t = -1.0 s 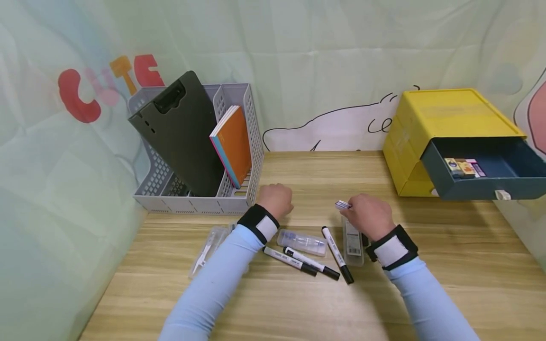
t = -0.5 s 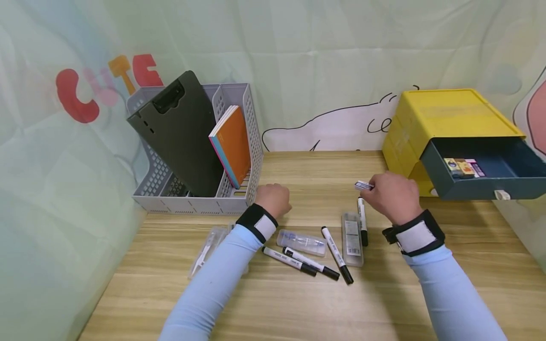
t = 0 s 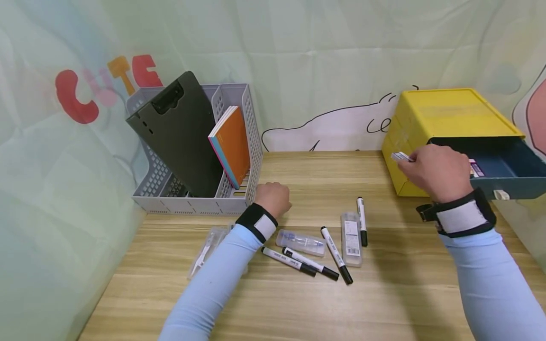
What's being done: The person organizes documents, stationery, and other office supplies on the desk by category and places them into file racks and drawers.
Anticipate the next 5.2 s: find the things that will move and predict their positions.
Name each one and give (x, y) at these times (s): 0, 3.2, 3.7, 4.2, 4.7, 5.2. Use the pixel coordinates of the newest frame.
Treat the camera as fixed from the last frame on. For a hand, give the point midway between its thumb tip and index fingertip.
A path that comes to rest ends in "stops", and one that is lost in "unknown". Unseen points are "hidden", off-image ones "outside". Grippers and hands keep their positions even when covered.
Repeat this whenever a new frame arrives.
small packaged eraser: (401, 157) (486, 167) (482, 161) (482, 161) hidden hidden
dark teal drawer: (491, 172) (491, 172) (483, 171) (484, 164) (475, 151) (470, 146)
right hand: (395, 170) (488, 156) (488, 180) (472, 176) (459, 166) (454, 157)

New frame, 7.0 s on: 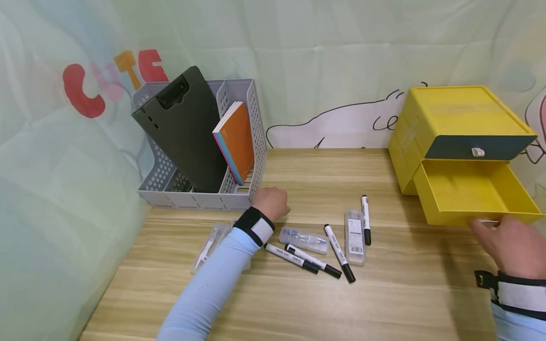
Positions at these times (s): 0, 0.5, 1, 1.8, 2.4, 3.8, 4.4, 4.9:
white marker with black cap: (340, 253) (340, 253) (340, 253) (337, 252) (342, 199) (382, 198) (449, 183) (442, 178)
left hand: (274, 208) (282, 209) (311, 221) (311, 229) (314, 213) (288, 206) stops

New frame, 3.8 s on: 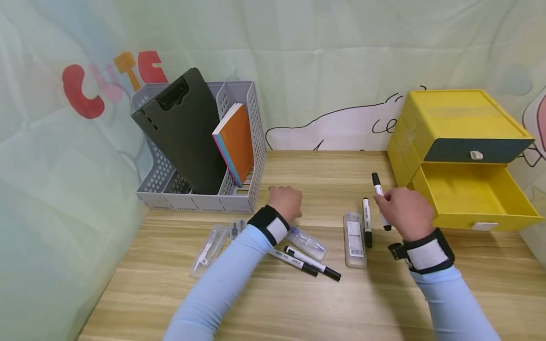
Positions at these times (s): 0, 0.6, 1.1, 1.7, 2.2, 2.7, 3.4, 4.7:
white marker with black cap: (381, 200) (448, 186) (441, 180) (437, 190) stops
white marker with black cap: (367, 223) (367, 223) (367, 223) (367, 223) (367, 223) (367, 223) (373, 215) (333, 216)
left hand: (288, 208) (289, 206) (288, 208) (289, 208) (290, 210) (289, 211) (290, 212) (304, 216)
right hand: (370, 205) (441, 196) (437, 189) (432, 187) (402, 185) (363, 217) (365, 226) (330, 214)

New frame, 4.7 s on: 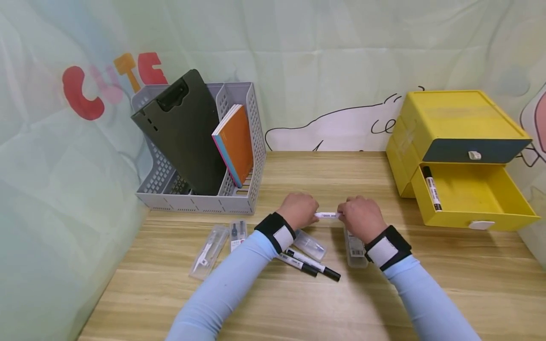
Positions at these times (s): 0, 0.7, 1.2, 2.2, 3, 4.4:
white marker with black cap: (331, 216) (344, 196) (347, 196) (382, 188) (443, 183) (441, 185)
left hand: (303, 216) (317, 214) (305, 214) (287, 204) stops
right hand: (330, 215) (330, 207) (336, 210) (376, 197) (438, 200) (438, 195)

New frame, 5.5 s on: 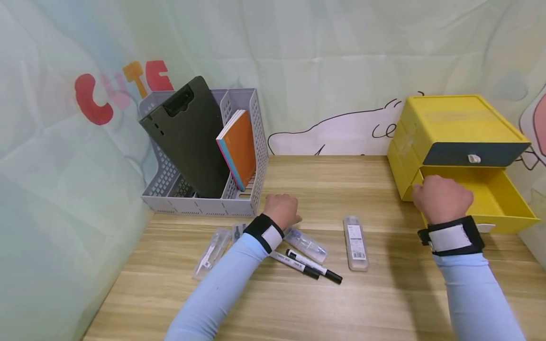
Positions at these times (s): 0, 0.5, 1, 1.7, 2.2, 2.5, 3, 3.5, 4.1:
white marker with black cap: (314, 266) (314, 266) (314, 266) (316, 255) (328, 228) (330, 217) (331, 204) (336, 193) (337, 194)
left hand: (286, 215) (284, 217) (284, 216) (285, 218) (291, 214) (296, 215) (298, 213) (305, 211) (316, 220)
right hand: (410, 194) (365, 206) (319, 257) (320, 260) (331, 235) (331, 222) (334, 205) (328, 207) (324, 206)

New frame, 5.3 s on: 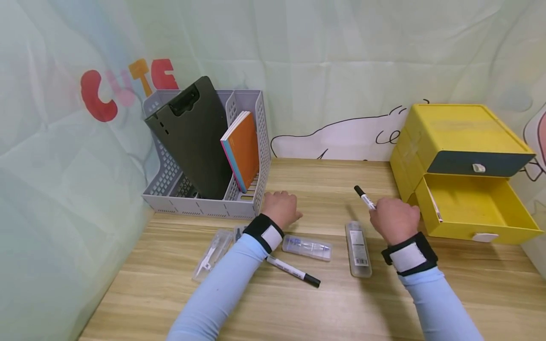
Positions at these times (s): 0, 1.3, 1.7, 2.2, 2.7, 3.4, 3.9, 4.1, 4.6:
white marker with black cap: (369, 203) (459, 197) (457, 193) (449, 187) (439, 197) stops
right hand: (367, 217) (449, 218) (451, 206) (442, 199) (433, 210) (424, 194) (370, 205) (343, 220) (298, 267)

